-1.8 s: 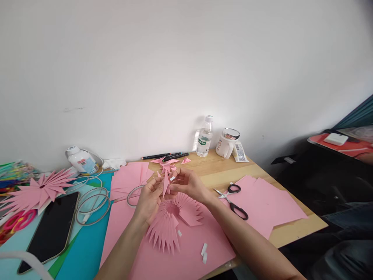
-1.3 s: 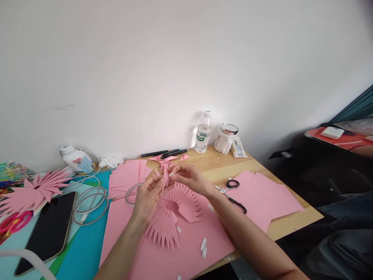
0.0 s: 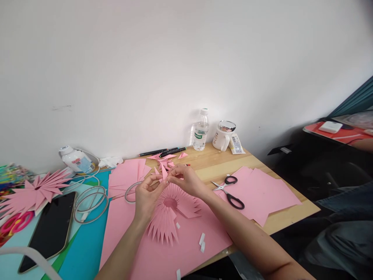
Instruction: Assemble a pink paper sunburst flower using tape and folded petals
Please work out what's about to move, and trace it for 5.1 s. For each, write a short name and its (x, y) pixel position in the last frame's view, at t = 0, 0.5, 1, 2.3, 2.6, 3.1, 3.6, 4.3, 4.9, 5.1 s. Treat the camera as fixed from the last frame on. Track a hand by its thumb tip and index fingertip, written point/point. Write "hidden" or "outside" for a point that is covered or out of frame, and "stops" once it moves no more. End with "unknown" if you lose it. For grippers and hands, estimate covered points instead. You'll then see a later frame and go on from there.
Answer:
folded pink paper petal: (164, 172) (162, 172) (160, 171) (154, 171) (153, 170) (156, 172) (159, 174) (161, 173) (157, 172) (157, 172)
folded pink paper petal: hidden hidden hidden (173, 167) (174, 163) (177, 158) (170, 177) (172, 175) (175, 172) (175, 172)
left hand: (168, 181)/(162, 178) (165, 179)/(161, 176) (161, 178)/(158, 174) (158, 176)/(154, 173) (156, 175)/(150, 172) (160, 176)/(156, 171) (163, 177)/(160, 173) (167, 178)/(164, 178) (160, 176)/(159, 174) (160, 176)/(158, 175)
right hand: (164, 178)/(167, 184) (164, 186)/(172, 180) (165, 179)/(167, 182) (179, 171)/(176, 161) (180, 166)/(178, 155) (182, 159)/(187, 146) (171, 169)/(174, 154) (171, 174)/(174, 158) (181, 169)/(180, 154) (181, 171)/(181, 155)

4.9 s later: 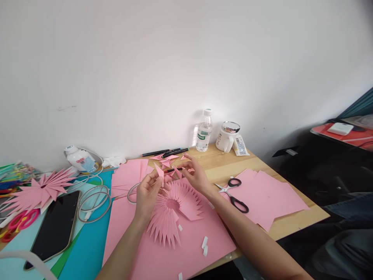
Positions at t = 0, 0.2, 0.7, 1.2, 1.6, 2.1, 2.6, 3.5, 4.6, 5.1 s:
folded pink paper petal: (178, 173) (178, 173) (179, 166) (182, 184) (167, 179) (172, 173) (167, 176) stops
left hand: (163, 177)/(162, 175) (163, 177)/(161, 176) (165, 178)/(164, 177) (166, 179)/(166, 177) (163, 178)/(162, 175) (171, 182)/(171, 179) (166, 179)/(165, 176) (169, 180)/(167, 179) (171, 183)/(167, 181) (173, 184)/(169, 183)
right hand: (184, 170)/(183, 155) (184, 172)/(184, 156) (180, 170)/(186, 156) (173, 180)/(173, 161) (166, 189)/(172, 159) (172, 178)/(181, 157) (172, 181)/(174, 161) (171, 189)/(172, 168) (171, 185)/(173, 168) (172, 182)/(174, 171)

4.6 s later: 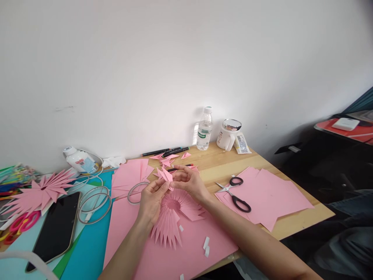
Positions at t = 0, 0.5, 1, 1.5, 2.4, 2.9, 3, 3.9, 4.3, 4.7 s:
right hand: (171, 185)/(173, 167) (172, 182)/(173, 171) (171, 190)/(170, 172) (171, 185)/(171, 169) (174, 175)/(176, 181) (173, 184)/(174, 187) (174, 184)/(173, 187) (177, 183)/(176, 189) (174, 184)/(171, 189) (172, 186)/(167, 186)

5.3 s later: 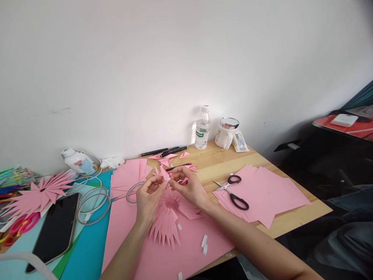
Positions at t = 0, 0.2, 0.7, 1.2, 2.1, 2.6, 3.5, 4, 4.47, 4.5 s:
folded pink paper petal: (163, 175) (163, 175) (161, 175) (162, 175) (161, 176) (163, 177) (162, 177) (147, 177) (132, 194) (132, 195)
folded pink paper petal: (166, 176) (165, 176) (163, 176) (163, 176) (163, 177) (165, 177) (164, 177) (150, 178) (132, 195) (133, 195)
black-handled scissors: (233, 191) (233, 191) (233, 191) (233, 191) (233, 191) (233, 191) (233, 191) (233, 191) (233, 200) (233, 201)
left hand: (168, 182)/(163, 178) (168, 182)/(162, 180) (166, 182)/(159, 174) (165, 182)/(158, 177) (164, 181)/(153, 174) (167, 183)/(156, 175) (164, 180)/(162, 172) (157, 176)/(153, 175) (142, 196)/(130, 200) (142, 198)/(129, 202)
right hand: (169, 180)/(171, 175) (170, 183)/(170, 175) (170, 184)/(165, 176) (168, 182)/(171, 183) (167, 181)/(168, 182) (168, 182)/(169, 186) (178, 170)/(178, 169) (190, 167)/(191, 165) (242, 196)/(225, 188) (243, 198)/(226, 189)

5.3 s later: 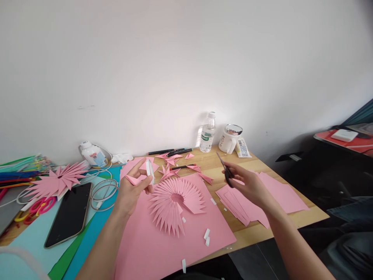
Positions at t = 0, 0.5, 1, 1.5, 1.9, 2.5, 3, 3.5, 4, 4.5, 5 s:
folded pink paper petal: (134, 180) (151, 185) (156, 188) (159, 194) (161, 191) (164, 188) (162, 185) (167, 174) (168, 176) stops
folded pink paper petal: (136, 181) (153, 187) (158, 189) (160, 194) (162, 192) (166, 189) (164, 185) (168, 175) (170, 178) stops
black-handled scissors: (227, 173) (191, 185) (194, 186) (195, 187) (227, 185) stops
thin roll of tape: (150, 173) (167, 179) (173, 183) (172, 190) (148, 183) (145, 189) stops
left hand: (154, 176)/(147, 158) (173, 185)/(169, 171) (177, 189)/(177, 184) (172, 195)/(180, 184) (148, 193)/(160, 176) (185, 200)/(184, 174) (184, 191)/(180, 170) (170, 167)/(168, 176) (171, 171)/(173, 174) (173, 176)/(172, 178) (177, 180)/(174, 181)
right hand: (227, 177)/(223, 163) (195, 188)/(181, 174) (198, 184)/(183, 175) (205, 184)/(191, 177) (235, 184)/(224, 178) (182, 181)/(183, 179) (179, 174)/(182, 178) (176, 176)/(177, 180) (176, 177)/(176, 181) (175, 177)/(176, 183) (175, 181)/(181, 179)

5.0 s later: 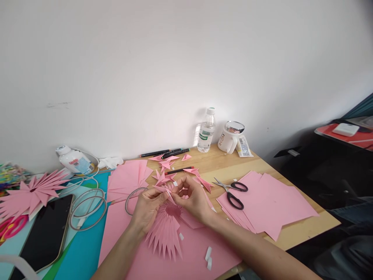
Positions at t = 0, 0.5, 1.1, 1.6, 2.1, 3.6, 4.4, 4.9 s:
small white tape piece: (175, 184) (169, 190) (170, 190) (170, 193) (170, 192) hidden hidden hidden
right hand: (171, 195)/(178, 190) (171, 190)/(174, 199) (173, 191)/(176, 198) (170, 193)/(185, 194) (175, 191)/(169, 190) (177, 190)/(172, 193) stops

